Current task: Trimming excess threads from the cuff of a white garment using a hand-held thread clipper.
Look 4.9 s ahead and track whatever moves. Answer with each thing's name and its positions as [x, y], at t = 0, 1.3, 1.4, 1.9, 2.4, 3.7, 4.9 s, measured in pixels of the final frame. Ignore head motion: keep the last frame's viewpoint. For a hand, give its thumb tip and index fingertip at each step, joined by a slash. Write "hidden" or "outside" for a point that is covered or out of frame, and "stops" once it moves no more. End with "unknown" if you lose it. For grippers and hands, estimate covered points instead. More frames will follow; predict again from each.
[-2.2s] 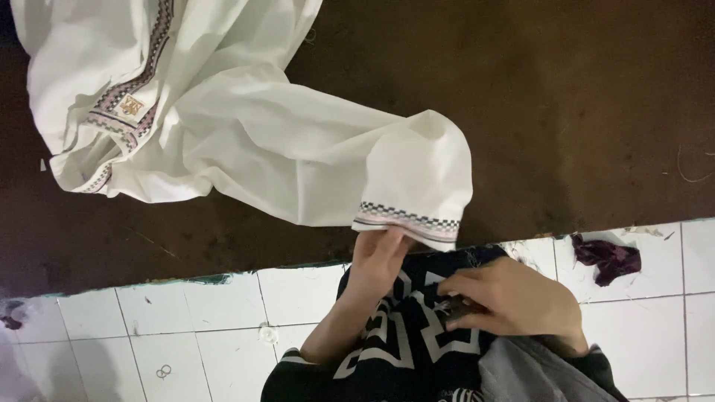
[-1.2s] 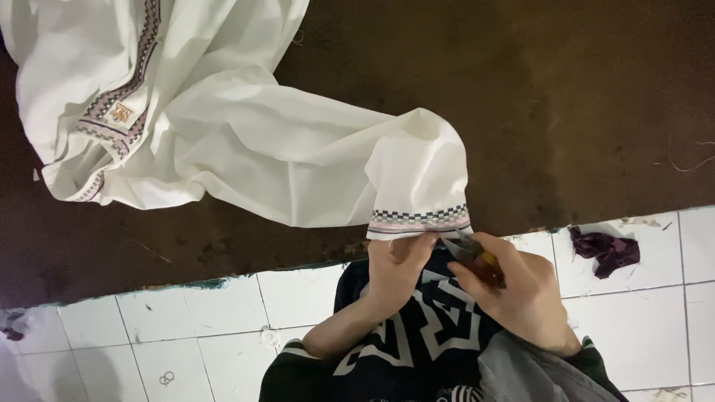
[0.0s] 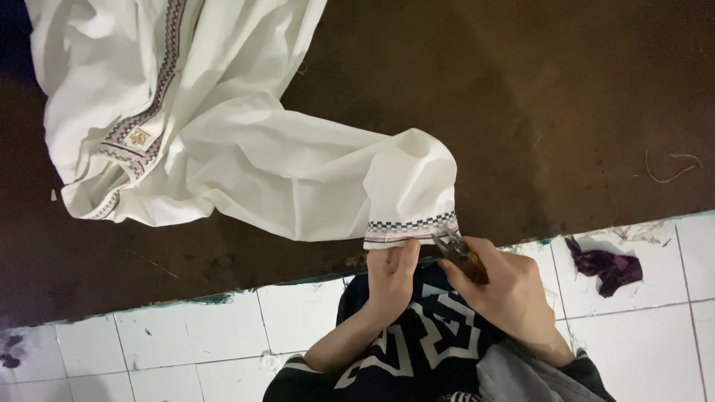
orange-handled thread clipper: [463, 256] [480, 248] [520, 248] [467, 248] [501, 249] [469, 259] [473, 259]
left hand: [413, 241]/[412, 219] [422, 236]/[397, 198] [419, 236]/[391, 197] [431, 241]/[410, 195] [439, 246]/[418, 205] [422, 240]/[414, 214] [414, 247]/[412, 273]
right hand: [445, 267]/[461, 248] [491, 234]/[454, 248] [534, 234]/[491, 242] [439, 243]/[442, 214] [464, 238]/[459, 270] [452, 241]/[441, 243] [446, 269]/[468, 240]

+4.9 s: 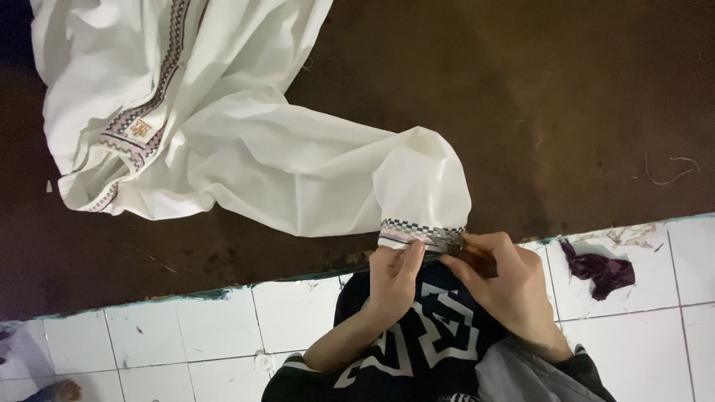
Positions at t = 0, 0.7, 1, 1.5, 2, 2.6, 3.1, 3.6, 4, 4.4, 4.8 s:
orange-handled thread clipper: [475, 256] [473, 255] [459, 270] [474, 261] [464, 258] [454, 255] [438, 308] [471, 253] [460, 256] [466, 266] [464, 253]
left hand: [417, 243]/[414, 269] [421, 244]/[427, 216] [407, 235]/[415, 221] [414, 235]/[424, 228] [413, 234]/[418, 215] [421, 242]/[428, 225] [405, 232]/[412, 212] [418, 244]/[406, 215] [423, 235]/[418, 214] [421, 230]/[414, 202] [417, 235]/[409, 207]
right hand: [448, 266]/[471, 237] [432, 253]/[454, 223] [453, 270]/[445, 265] [458, 267]/[470, 250] [449, 265]/[462, 255] [430, 242]/[441, 239] [431, 309]/[425, 313] [442, 255]/[463, 227] [449, 268]/[459, 250] [454, 269]/[451, 252] [449, 262]/[465, 244]

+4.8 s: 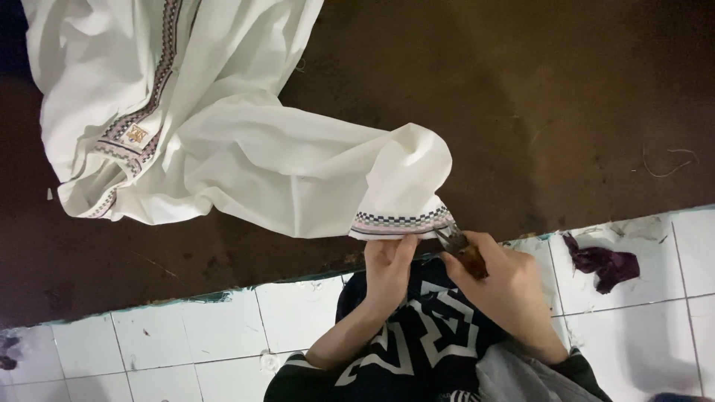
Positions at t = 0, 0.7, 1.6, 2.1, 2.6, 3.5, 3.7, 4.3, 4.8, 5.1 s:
orange-handled thread clipper: [463, 251] [460, 245] [459, 258] [465, 261] [462, 253] [461, 253] [467, 246] [479, 238] [461, 253] [460, 249]
left hand: [414, 234]/[406, 206] [412, 233]/[404, 200] [425, 235]/[424, 218] [419, 232]/[420, 216] [418, 235]/[417, 214] [407, 228]/[406, 199] [410, 233]/[397, 199] [411, 235]/[408, 201] [410, 231]/[417, 203] [412, 232]/[411, 201]
right hand: [447, 261]/[463, 243] [430, 242]/[439, 211] [445, 266]/[457, 248] [467, 259]/[450, 246] [446, 264]/[460, 240] [447, 260]/[458, 243] [436, 256]/[460, 233] [459, 239]/[464, 207] [452, 258]/[457, 250] [449, 255]/[462, 238]

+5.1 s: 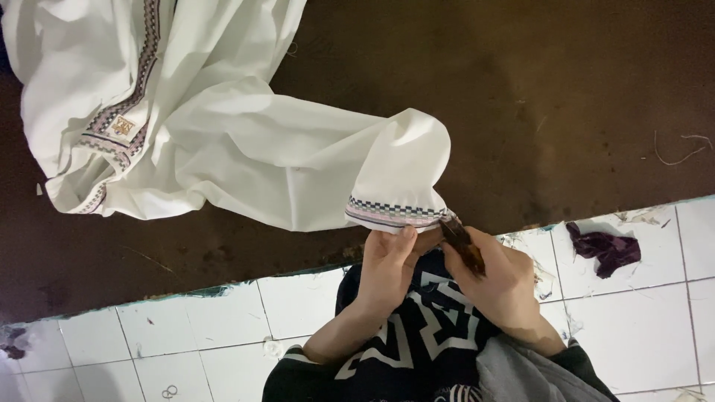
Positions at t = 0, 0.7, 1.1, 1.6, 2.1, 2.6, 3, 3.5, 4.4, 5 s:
orange-handled thread clipper: [461, 242] [461, 245] [497, 250] [497, 241] [492, 238] [509, 241] [518, 220] [487, 235] [452, 280] [491, 224]
left hand: [411, 226]/[411, 194] [413, 222]/[406, 189] [419, 222]/[402, 183] [415, 225]/[397, 187] [420, 229]/[403, 191] [417, 229]/[400, 190] [405, 227]/[379, 188] [411, 231]/[384, 192] [409, 233]/[385, 192] [398, 227]/[366, 180]
right hand: [450, 248]/[463, 231] [443, 241]/[454, 230] [468, 253]/[485, 220] [466, 218]/[464, 221] [454, 218]/[459, 211] [475, 223]/[468, 227] [494, 207]/[492, 204] [450, 221]/[450, 216] [442, 270]/[433, 253] [465, 217]/[462, 203]

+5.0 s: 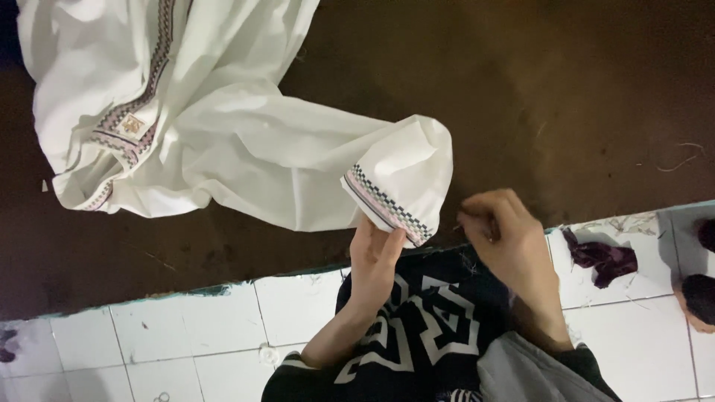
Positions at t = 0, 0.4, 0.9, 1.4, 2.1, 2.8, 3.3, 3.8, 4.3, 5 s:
white garment with patterned trim: [227, 127] [225, 123] [221, 120] [223, 120] [231, 116] [224, 124] [226, 122] [233, 109] [237, 107] [239, 104]
orange-handled thread clipper: [490, 227] [465, 188] [461, 192] [496, 185] [455, 206] [441, 292] [552, 254] [571, 218] [572, 192] [542, 224]
left hand: [399, 228]/[369, 181] [365, 210]/[341, 168] [344, 156]/[347, 168] [337, 144]/[343, 148] [351, 156]/[357, 159] [444, 231]/[425, 233] [371, 187]/[346, 145] [332, 173]/[316, 139] [345, 182]/[351, 156] [370, 205]/[369, 186]
right hand: [465, 220]/[462, 206] [447, 178]/[445, 179] [429, 189]/[445, 168] [478, 173]/[472, 176] [440, 190]/[431, 188] [442, 322]/[414, 292] [526, 247]/[524, 237] [534, 207]/[524, 198] [527, 179]/[523, 177] [509, 216]/[497, 196]

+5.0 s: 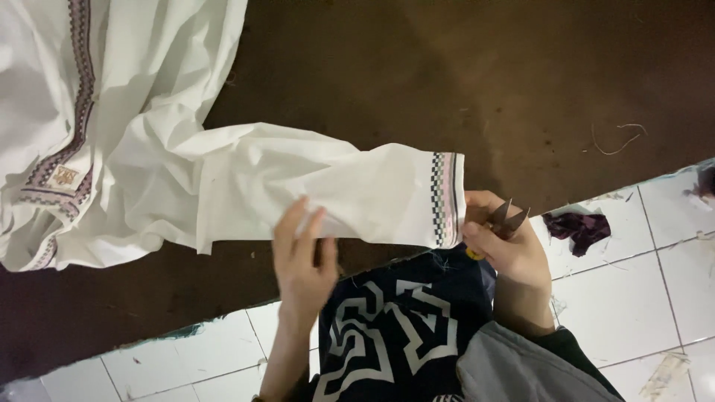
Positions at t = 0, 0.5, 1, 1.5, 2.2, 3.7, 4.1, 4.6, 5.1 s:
white garment with patterned trim: [170, 150] [162, 166] [159, 170] [156, 173] [161, 173] stops
orange-handled thread clipper: [499, 228] [461, 255] [449, 264] [451, 250] [457, 256] [432, 301] [439, 291] [447, 284] [480, 227]
left hand: [328, 230]/[324, 211] [351, 221]/[355, 226] [352, 186]/[344, 172] [389, 308]/[352, 272] [398, 288]/[375, 266] [379, 292]/[367, 259] [381, 292]/[359, 247] [381, 236]/[369, 214] [367, 238]/[365, 207]
right hand: [467, 223]/[453, 204] [439, 259]/[421, 223] [445, 284]/[417, 257] [470, 249]/[422, 236] [488, 245]/[437, 208] [415, 340]/[420, 235] [414, 336]/[429, 238] [419, 299]/[425, 230] [455, 211]/[446, 204]

